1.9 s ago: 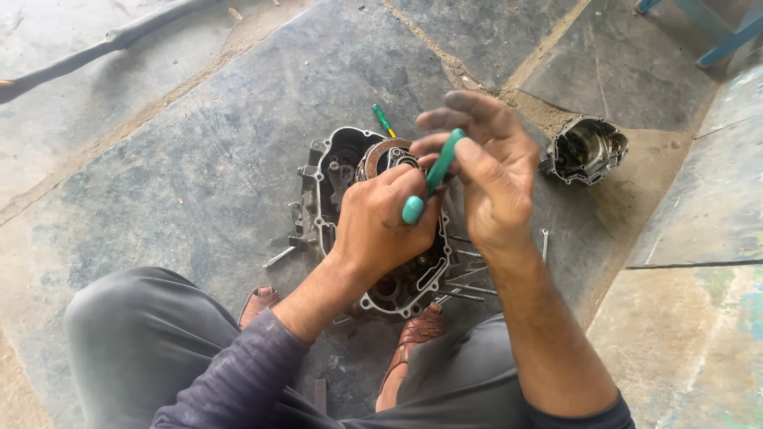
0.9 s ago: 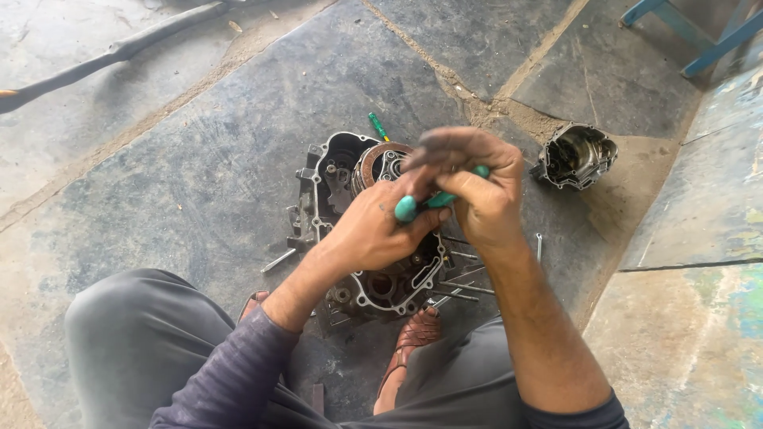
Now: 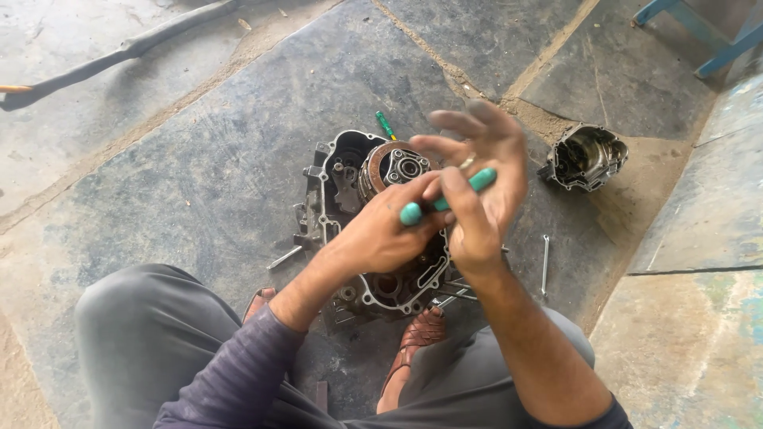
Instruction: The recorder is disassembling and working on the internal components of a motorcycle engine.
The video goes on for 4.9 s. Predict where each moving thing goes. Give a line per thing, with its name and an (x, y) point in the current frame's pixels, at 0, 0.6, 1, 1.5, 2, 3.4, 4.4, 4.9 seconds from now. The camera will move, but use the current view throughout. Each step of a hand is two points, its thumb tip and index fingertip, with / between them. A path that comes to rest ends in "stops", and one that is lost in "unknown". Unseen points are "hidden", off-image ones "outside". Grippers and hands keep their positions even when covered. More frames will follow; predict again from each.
green-handled pliers: (436, 206) (433, 220) (449, 205) (440, 208) (434, 209) (472, 193) (447, 191) (448, 206)
left hand: (444, 222)/(452, 178) (455, 238)/(461, 193) (462, 217)/(442, 199) (464, 222)/(452, 203) (451, 237)/(439, 212) (462, 221)/(448, 214) (460, 201)/(433, 194) (456, 232)/(426, 177)
right hand: (435, 181)/(454, 113) (461, 211)/(451, 183) (419, 199)/(484, 129) (453, 194)/(461, 131) (460, 202)/(444, 148) (473, 162)/(485, 165) (423, 182)/(474, 117) (483, 177)/(465, 153)

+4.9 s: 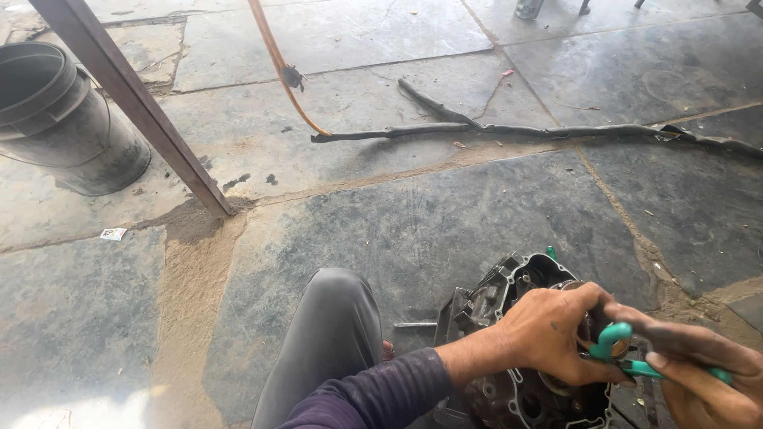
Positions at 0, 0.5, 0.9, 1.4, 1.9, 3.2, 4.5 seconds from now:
green-handled pliers: (615, 359) (553, 274) (524, 279) (517, 273) (520, 279) (518, 293) (521, 297)
silver slotted lock nut: hidden (569, 347) (579, 350) (577, 351) (579, 350) (596, 355) (592, 352)
left hand: (620, 386)/(603, 320) (602, 285)/(590, 251) (549, 284)/(541, 260) (540, 276)/(533, 253) (540, 282)/(534, 261) (541, 299)/(536, 276) (542, 305)/(536, 281)
right hand: (664, 353)/(653, 319) (643, 351)/(650, 333) (575, 359)/(596, 355) (581, 377)/(595, 355) (579, 375)/(599, 356) (580, 368)/(595, 360) (573, 367)/(590, 353)

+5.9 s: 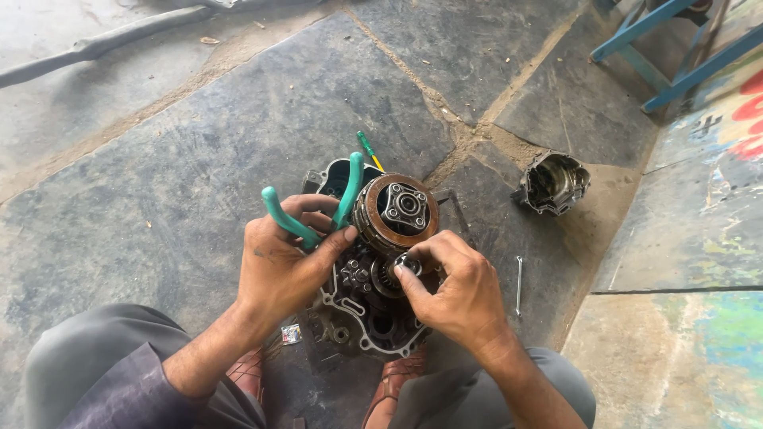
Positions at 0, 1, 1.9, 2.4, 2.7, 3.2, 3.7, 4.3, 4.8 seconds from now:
green-handled pliers: (324, 232) (326, 234) (334, 229) (335, 224) (338, 221) (339, 222) (335, 230) (327, 234) (335, 236)
left hand: (350, 232)/(335, 204) (350, 233)/(336, 204) (351, 227)/(337, 203) (355, 232)/(342, 208) (361, 236)/(349, 209) (362, 233)/(350, 208) (357, 237)/(347, 211) (353, 234)/(341, 210) (358, 237)/(348, 214)

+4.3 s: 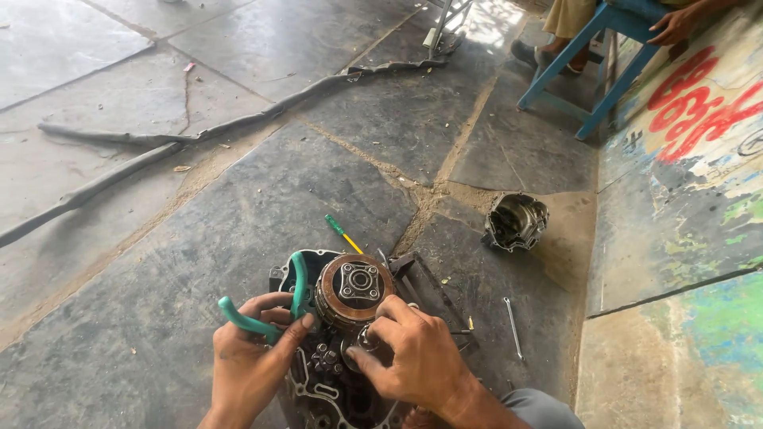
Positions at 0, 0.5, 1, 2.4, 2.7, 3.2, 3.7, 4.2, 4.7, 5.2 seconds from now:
right hand: (357, 354)/(373, 341) (368, 349)/(375, 342) (362, 346)/(373, 337) (369, 345)/(380, 331) (367, 345)/(377, 331) (364, 347)/(375, 330) (364, 345)/(373, 331) (371, 346)/(376, 334) (363, 348)/(377, 332) (360, 344)/(375, 325)

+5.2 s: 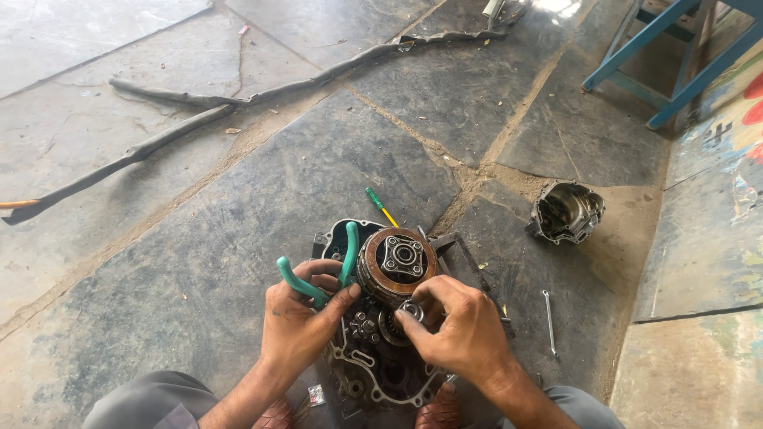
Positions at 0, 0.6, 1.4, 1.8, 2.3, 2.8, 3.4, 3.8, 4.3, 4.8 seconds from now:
right hand: (398, 316)/(415, 300) (398, 318)/(415, 293) (400, 322)/(411, 306) (404, 319)/(416, 306) (396, 316)/(415, 299) (389, 312)/(409, 288) (391, 316)/(407, 283) (393, 316)/(407, 281) stops

